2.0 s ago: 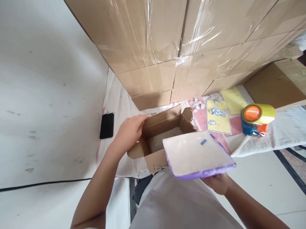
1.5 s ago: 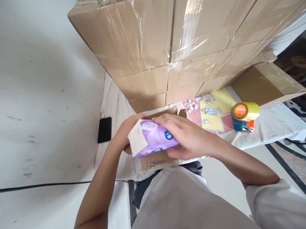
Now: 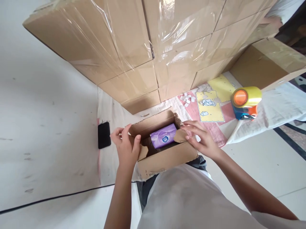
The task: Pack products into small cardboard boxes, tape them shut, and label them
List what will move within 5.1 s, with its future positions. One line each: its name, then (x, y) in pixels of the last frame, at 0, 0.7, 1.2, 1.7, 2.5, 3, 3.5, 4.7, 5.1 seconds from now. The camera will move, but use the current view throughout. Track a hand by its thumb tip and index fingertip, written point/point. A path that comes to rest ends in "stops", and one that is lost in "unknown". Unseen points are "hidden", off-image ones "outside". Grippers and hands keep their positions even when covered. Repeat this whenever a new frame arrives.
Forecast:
small cardboard box: (162, 144) (162, 149) (160, 140) (159, 138) (157, 132) stops
tape dispenser with yellow roll: (246, 103) (246, 103) (246, 103) (245, 99) (214, 132) (227, 184) (214, 143) (231, 126) (236, 129)
strip of clear tape: hidden hidden hidden hidden hidden hidden hidden (210, 154) (214, 160)
left hand: (138, 136)/(130, 125) (136, 154)/(145, 150) (151, 153)/(152, 137) (159, 153)/(157, 136) (172, 148)/(177, 132) (206, 156)/(203, 145) (212, 158)/(213, 160) (203, 157)/(205, 161) (201, 161)/(202, 169)
right hand: (187, 137)/(181, 128) (192, 149)/(189, 122) (178, 141)/(185, 117) (239, 103)/(274, 88) (230, 135)/(227, 129) unknown

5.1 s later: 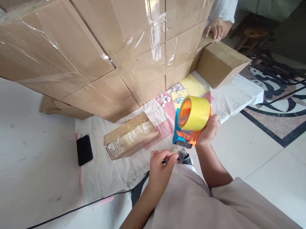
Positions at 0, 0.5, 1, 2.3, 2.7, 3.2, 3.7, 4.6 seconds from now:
small cardboard box: (131, 136) (131, 136) (131, 136) (123, 139) (127, 136) (129, 137) stops
tape dispenser with yellow roll: (192, 121) (215, 153) (208, 100) stops
small white label sticker: hidden hidden hidden hidden hidden hidden (164, 124) (150, 129)
strip of clear tape: (180, 151) hidden hidden (125, 136) hidden hidden hidden hidden
right hand: (215, 116)/(200, 127) (235, 129)/(228, 155) (214, 88)/(211, 95) (126, 129)/(128, 131) (169, 98)/(169, 94) (182, 111)/(181, 111) (167, 122)/(163, 118) (155, 140)/(149, 129)

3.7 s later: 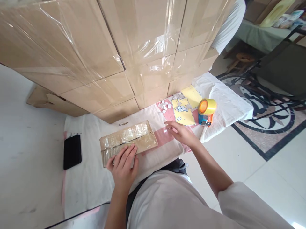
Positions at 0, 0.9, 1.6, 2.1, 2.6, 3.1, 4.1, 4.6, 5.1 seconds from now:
small cardboard box: (128, 142) (123, 144) (122, 145) (122, 145) (121, 146) (121, 146) (125, 145) (260, 99) (214, 79)
small white label sticker: (165, 131) (150, 134) (153, 141) (153, 141) (150, 142) (152, 142) hidden hidden hidden
left hand: (135, 155)/(137, 148) (132, 161)/(132, 152) (129, 160)/(130, 153) (129, 160)/(128, 154) stops
right hand: (169, 129)/(164, 125) (154, 147)/(149, 135) (154, 143)/(150, 142) (152, 140)/(152, 138) (152, 144)/(147, 143) (154, 146)/(150, 142) (158, 165)/(158, 127) (262, 121)/outside (210, 79)/(227, 69)

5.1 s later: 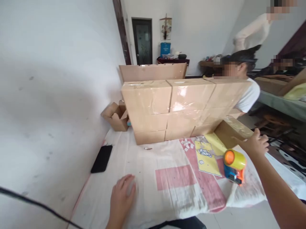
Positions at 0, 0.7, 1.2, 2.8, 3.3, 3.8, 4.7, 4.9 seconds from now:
small cardboard box with notched flaps: (117, 116) (117, 116) (112, 117) hidden hidden (172, 180) (163, 175) (168, 178)
pink and white wipes pack: (129, 122) (129, 122) hidden hidden (113, 127) (157, 168) (164, 179) (164, 179)
left hand: (133, 189)/(135, 182) (108, 155)/(105, 156) (114, 153)/(110, 152) unknown
right hand: (229, 132)/(244, 127) (115, 144)/(115, 135) (111, 117)/(114, 115) unknown

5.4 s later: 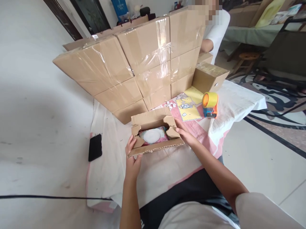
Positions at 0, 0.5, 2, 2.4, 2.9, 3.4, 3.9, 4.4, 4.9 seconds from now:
tape dispenser with yellow roll: (210, 104) (210, 104) (210, 104) (207, 104) (187, 113) (186, 117) (191, 107) (177, 133) (178, 138)
small cardboard box with notched flaps: (154, 134) (154, 129) (154, 129) (149, 124) stops
left hand: (142, 150)/(137, 139) (135, 141)/(126, 133) (156, 137)/(150, 127) (150, 129)/(145, 120) (182, 128)/(180, 124) (189, 121)/(192, 126) (191, 127)/(194, 133) (185, 147)/(183, 152) (191, 155)/(190, 159)
right hand: (176, 129)/(170, 119) (167, 116)/(162, 109) (207, 97)/(220, 88) (205, 100)/(208, 99) (190, 109)/(189, 105) (196, 109)/(193, 117) (203, 104)/(196, 108) (192, 112)/(187, 119) (193, 115)/(186, 119)

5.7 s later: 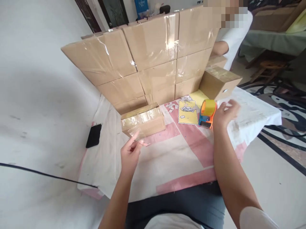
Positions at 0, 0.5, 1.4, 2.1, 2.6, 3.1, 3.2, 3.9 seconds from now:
strip of clear tape: (139, 139) (128, 146) (135, 112) hidden hidden hidden hidden hidden
left hand: (143, 140)/(138, 131) (133, 151)/(129, 141) (132, 135)/(130, 126) (172, 141)/(176, 138) (172, 150)/(176, 144) stops
right hand: (222, 99)/(218, 99) (128, 139)/(130, 143) (142, 95)/(145, 90) (191, 110)/(187, 107) (189, 106)/(187, 106) (188, 109)/(187, 109) stops

